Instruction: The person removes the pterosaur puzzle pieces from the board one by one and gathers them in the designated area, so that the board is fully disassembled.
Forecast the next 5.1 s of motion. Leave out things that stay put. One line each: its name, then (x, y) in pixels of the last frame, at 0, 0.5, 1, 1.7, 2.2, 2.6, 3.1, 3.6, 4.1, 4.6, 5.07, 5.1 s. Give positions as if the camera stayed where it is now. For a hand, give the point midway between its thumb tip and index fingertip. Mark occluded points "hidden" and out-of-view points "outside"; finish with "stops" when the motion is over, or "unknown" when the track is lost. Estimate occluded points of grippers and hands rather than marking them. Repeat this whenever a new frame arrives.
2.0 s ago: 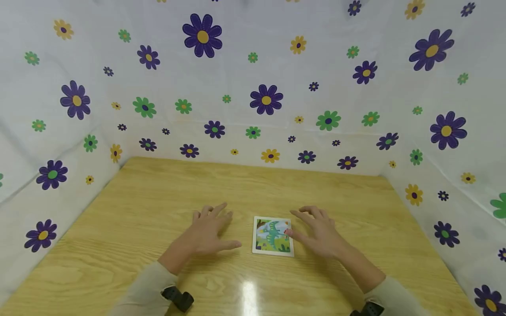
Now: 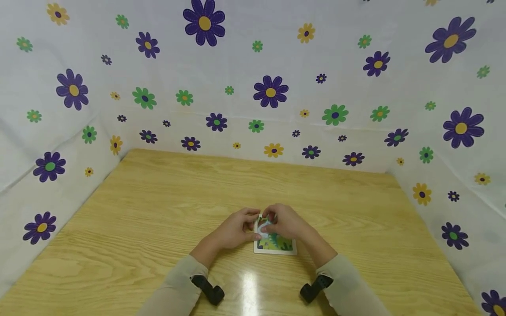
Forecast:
puzzle piece with brown tree trunk: (263, 219) (266, 219) (266, 218) (274, 213) (297, 217) (300, 220) stops
right hand: (263, 221) (263, 221) (261, 220) (274, 212) (297, 212) (300, 216) (299, 217) (293, 214) (268, 221) (269, 221) (274, 216) (274, 216)

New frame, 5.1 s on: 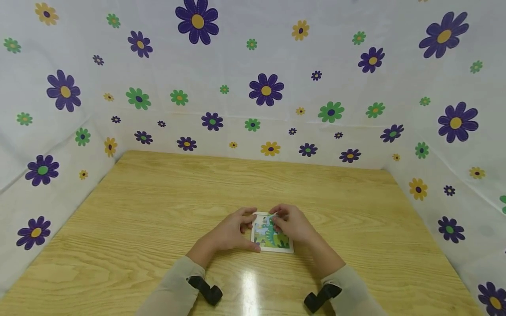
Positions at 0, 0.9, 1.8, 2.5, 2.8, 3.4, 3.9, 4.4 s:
puzzle piece with teal and white pattern: (272, 219) (281, 218) (309, 217) (315, 218) stops
right hand: (272, 214) (283, 212) (310, 212) (316, 215) (318, 216) (310, 207) (294, 212) (278, 221)

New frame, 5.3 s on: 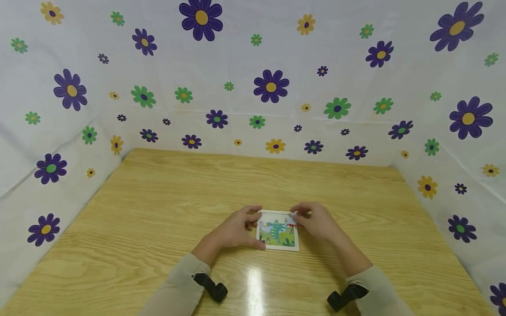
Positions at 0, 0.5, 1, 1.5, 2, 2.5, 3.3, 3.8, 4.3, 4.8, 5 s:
pale blue corner puzzle piece: (290, 219) (305, 214) (321, 210) (338, 211) (340, 214) stops
right hand: (292, 213) (307, 209) (323, 204) (337, 205) (338, 210) (339, 211) (332, 207) (316, 209) (296, 213) (277, 216) (271, 219)

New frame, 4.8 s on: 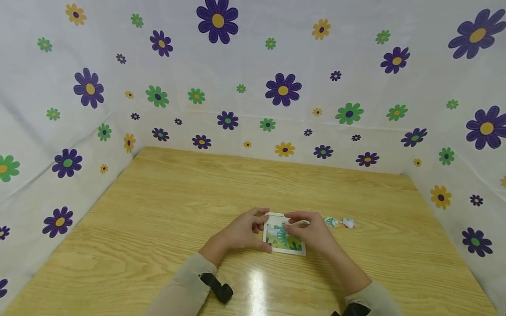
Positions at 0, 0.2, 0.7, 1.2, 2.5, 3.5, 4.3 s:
pale blue and green edge puzzle piece: (273, 233) (273, 233) (272, 231) (275, 230) (277, 228) (310, 229) (310, 232)
right hand: (284, 219) (278, 222) (275, 228) (277, 227) (282, 223) (312, 224) (311, 230)

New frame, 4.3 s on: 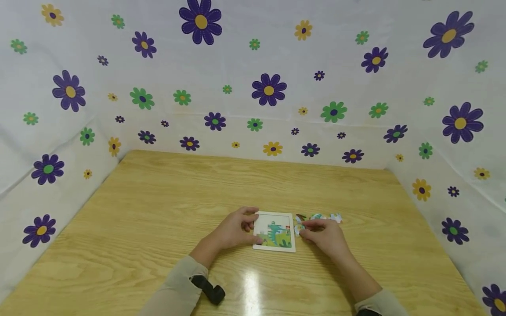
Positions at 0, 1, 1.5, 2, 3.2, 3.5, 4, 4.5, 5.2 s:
puzzle piece with teal dinosaur body: (274, 230) (274, 230) (274, 230) (273, 230) (275, 230) (275, 230) (277, 229) (283, 229) (301, 228)
right hand: (301, 227) (302, 223) (295, 219) (275, 223) (276, 222) (277, 221) (281, 222) (289, 222) (306, 224)

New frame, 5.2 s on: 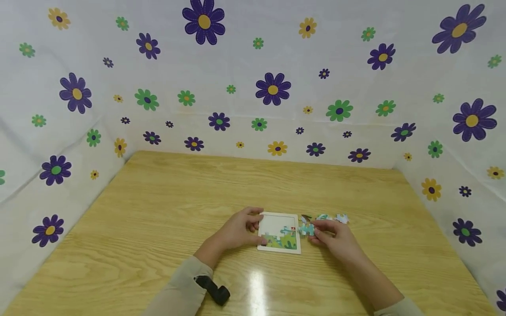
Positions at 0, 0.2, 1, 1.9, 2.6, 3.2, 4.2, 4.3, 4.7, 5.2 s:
puzzle piece with teal dinosaur body: (307, 229) (314, 228) (322, 230) (322, 232) hidden hidden hidden hidden hidden hidden
right hand: (312, 225) (317, 223) (326, 228) (325, 230) (313, 218) (292, 231) stops

